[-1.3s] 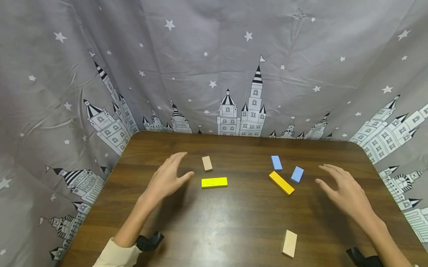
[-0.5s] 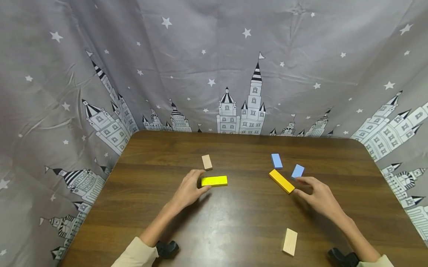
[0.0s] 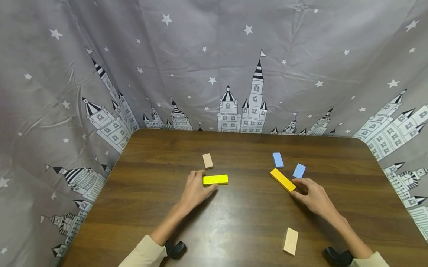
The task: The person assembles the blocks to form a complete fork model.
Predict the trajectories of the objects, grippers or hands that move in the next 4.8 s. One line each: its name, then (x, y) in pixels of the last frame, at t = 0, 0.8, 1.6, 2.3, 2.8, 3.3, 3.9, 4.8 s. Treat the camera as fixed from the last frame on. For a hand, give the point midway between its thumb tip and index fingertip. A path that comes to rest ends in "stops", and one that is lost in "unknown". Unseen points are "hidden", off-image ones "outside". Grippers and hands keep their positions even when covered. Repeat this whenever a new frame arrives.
long yellow block: (215, 179) (219, 179) (223, 178) (218, 178) (224, 179) (234, 183) (245, 195) (248, 199)
left hand: (203, 179) (211, 178) (220, 179) (214, 174) (216, 175) (225, 181) (237, 193) (239, 198)

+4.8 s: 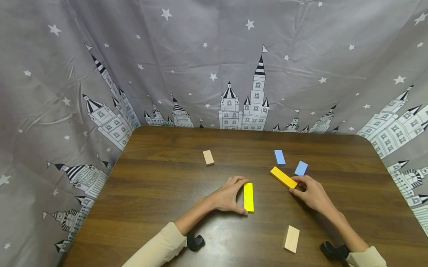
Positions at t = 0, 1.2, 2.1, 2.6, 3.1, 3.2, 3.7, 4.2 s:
long orange block: (284, 178) (272, 174) (255, 176) (250, 178) stops
right hand: (282, 184) (273, 176) (255, 176) (250, 178) stops

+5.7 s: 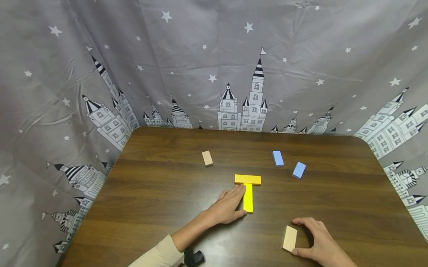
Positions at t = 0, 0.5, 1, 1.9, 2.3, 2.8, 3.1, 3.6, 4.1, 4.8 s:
natural wood block: (290, 239) (289, 235) (268, 226) (255, 226) (252, 225) (250, 224) stops
right hand: (283, 235) (280, 236) (260, 226) (248, 224) (245, 225) stops

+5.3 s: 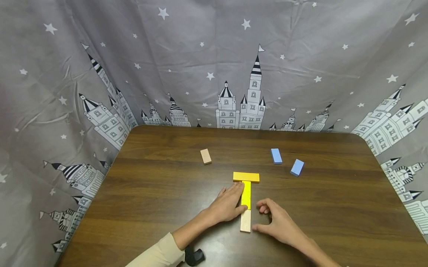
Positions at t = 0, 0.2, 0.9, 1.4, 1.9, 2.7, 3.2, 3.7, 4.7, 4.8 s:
small blue block: (297, 167) (297, 167) (297, 167) (291, 168) (268, 165) (262, 164) (260, 165) stops
right hand: (246, 215) (262, 199) (289, 167) (283, 168) (261, 166) (255, 164) (254, 165) stops

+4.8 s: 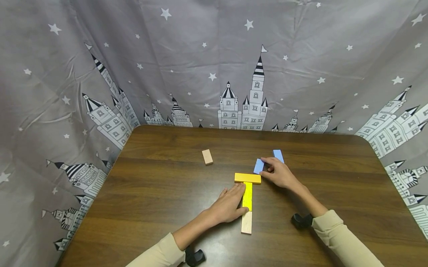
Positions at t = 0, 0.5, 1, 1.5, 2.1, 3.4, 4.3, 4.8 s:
small blue block: (278, 156) (278, 156) (278, 156) (279, 158) (268, 154) (249, 162) stops
right hand: (253, 165) (264, 159) (270, 156) (271, 158) (260, 154) (241, 162) stops

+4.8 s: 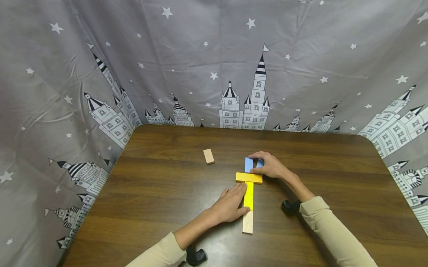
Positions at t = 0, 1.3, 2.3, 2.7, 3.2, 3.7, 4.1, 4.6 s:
right hand: (241, 163) (247, 159) (244, 172) stops

